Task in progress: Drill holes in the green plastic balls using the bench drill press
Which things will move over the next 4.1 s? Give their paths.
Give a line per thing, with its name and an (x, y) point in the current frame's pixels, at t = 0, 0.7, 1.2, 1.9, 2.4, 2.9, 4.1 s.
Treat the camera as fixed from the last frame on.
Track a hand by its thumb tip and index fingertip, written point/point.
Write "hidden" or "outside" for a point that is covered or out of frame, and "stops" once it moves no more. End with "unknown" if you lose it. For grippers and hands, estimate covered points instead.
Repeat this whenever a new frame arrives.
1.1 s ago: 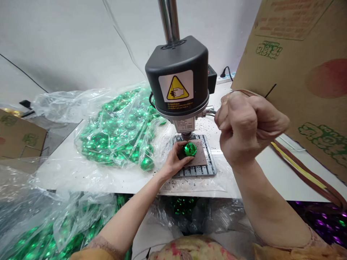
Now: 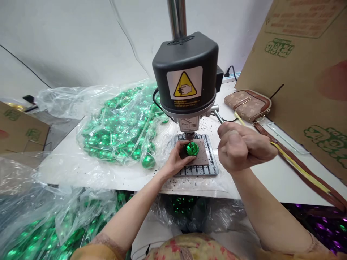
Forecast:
drill press feed lever: (219, 118) (217, 110) (217, 107) (219, 110) (223, 109) (222, 109) (220, 113)
shiny green plastic ball: (192, 149) (196, 209) hidden hidden hidden hidden hidden
shiny green plastic ball: hidden hidden hidden (173, 138) (185, 146) (187, 147) (192, 148)
left hand: (196, 156)/(189, 143) (195, 222)/(202, 216) unknown
right hand: (227, 132)/(239, 154) (244, 78)/(242, 117) (242, 81)/(235, 121) (243, 86)/(238, 123) (247, 89)/(241, 123) (244, 87)/(239, 123) (233, 122)/(241, 147)

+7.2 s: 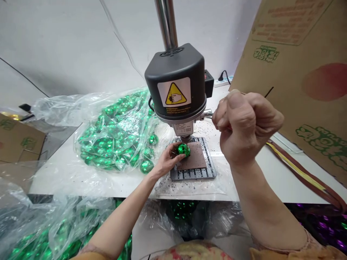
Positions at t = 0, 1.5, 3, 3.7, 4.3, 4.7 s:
shiny green plastic ball: (153, 139) (153, 139) (152, 138) (176, 147) (186, 149) (189, 152)
left hand: (185, 154)/(183, 143) (193, 158)/(187, 146) (160, 140)/(159, 138) (176, 145)/(177, 140) (186, 151)/(183, 141) (191, 158)/(186, 145)
right hand: (229, 95)/(227, 128) (219, 134)/(231, 155) (226, 83)/(226, 119) (228, 87)/(226, 123) (229, 90)/(227, 125) (228, 90)/(226, 125)

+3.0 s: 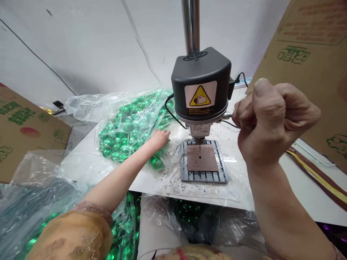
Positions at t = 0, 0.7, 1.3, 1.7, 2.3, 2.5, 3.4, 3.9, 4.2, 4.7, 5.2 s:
shiny green plastic ball: (166, 136) (193, 146) (204, 148) (207, 152) (206, 152) (205, 153) (205, 152) (204, 215) hidden hidden hidden
shiny green plastic ball: (157, 163) (157, 163) (157, 163) (157, 163) (157, 163) (157, 163) (157, 163) (157, 163) (157, 163) (164, 152) (166, 153)
left hand: (171, 139)/(170, 137) (188, 145)/(189, 141) (198, 151)/(195, 141) (203, 159)/(198, 146) (204, 160)/(198, 147) (204, 160)/(198, 147) (203, 160)/(198, 147) (200, 235)/(216, 233) (171, 183)/(169, 175) (161, 158)/(160, 150) (174, 144)/(174, 137)
right hand: (255, 85)/(250, 121) (256, 89)/(251, 125) (258, 93)/(251, 127) (257, 93)/(249, 127) (254, 115)/(252, 145) (247, 123)/(252, 150) (252, 106)/(255, 140) (257, 91)/(252, 126) (255, 92)/(249, 127) (255, 94)/(248, 127) (256, 96)/(251, 130)

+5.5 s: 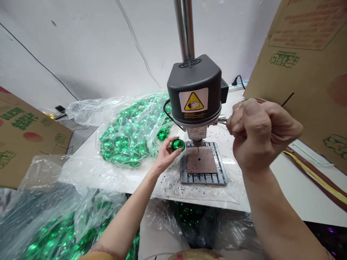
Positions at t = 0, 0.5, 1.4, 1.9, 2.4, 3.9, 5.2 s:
shiny green plastic ball: (178, 146) (192, 154) (199, 154) (200, 155) (200, 156) (209, 216) hidden
shiny green plastic ball: (162, 134) (162, 134) (162, 134) (162, 134) (162, 134) (162, 134) (194, 153)
left hand: (180, 146)/(178, 138) (193, 154)/(191, 146) (204, 157)/(197, 148) (205, 160)/(198, 149) (205, 160)/(198, 149) (211, 225)/(213, 216) (195, 156)/(191, 146)
right hand: (243, 103)/(241, 134) (247, 106)/(241, 135) (242, 106)/(242, 136) (242, 93)/(243, 127) (241, 121)/(246, 149) (243, 91)/(244, 125) (242, 96)/(239, 127)

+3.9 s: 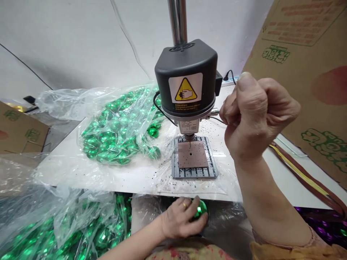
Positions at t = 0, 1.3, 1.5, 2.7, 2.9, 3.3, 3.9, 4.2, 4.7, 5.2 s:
shiny green plastic ball: (153, 131) (187, 148) (190, 149) (192, 150) (193, 150) (193, 151) (189, 153) (197, 210) hidden hidden
shiny green plastic ball: (155, 152) (155, 152) (155, 152) (155, 152) (155, 152) (155, 152) (155, 152) (155, 152) (155, 152) (153, 161)
left hand: (201, 217)/(204, 209) (187, 152)/(183, 142) (190, 154)/(186, 142) (195, 156)/(190, 144) (195, 157)/(190, 144) (195, 156)/(190, 144) (193, 157)/(187, 147) (199, 222)/(205, 210) (165, 145)/(163, 141) (159, 161)/(162, 155)
right hand: (241, 79)/(240, 118) (241, 84)/(235, 120) (241, 84)/(235, 121) (235, 114)/(239, 143) (230, 119)/(240, 146) (229, 129)/(240, 152) (240, 86)/(236, 123) (242, 82)/(240, 119) (244, 85)/(238, 123) (243, 89)/(236, 126)

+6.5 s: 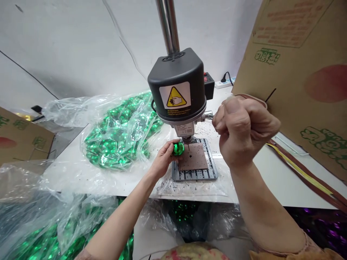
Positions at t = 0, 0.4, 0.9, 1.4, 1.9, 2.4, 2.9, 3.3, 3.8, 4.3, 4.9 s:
shiny green plastic ball: (178, 149) (183, 149) (190, 151) (191, 152) (190, 153) (190, 152) (190, 153) (190, 153) (198, 211) hidden hidden
left hand: (176, 144)/(179, 141) (184, 148)/(182, 142) (193, 155)/(188, 145) (195, 159)/(190, 146) (195, 159)/(190, 146) (195, 160)/(190, 146) (195, 160)/(190, 147) (195, 160)/(190, 147) (199, 214)/(202, 202) (159, 145)/(165, 142) (161, 131)/(162, 126)
right hand: (227, 101)/(225, 131) (229, 102)/(230, 134) (228, 102)/(230, 134) (223, 87)/(227, 125) (227, 105)/(227, 139) (223, 121)/(230, 147) (219, 131)/(232, 153) (219, 133)/(231, 154) (224, 87)/(230, 121) (228, 88)/(228, 124) (226, 92)/(224, 125)

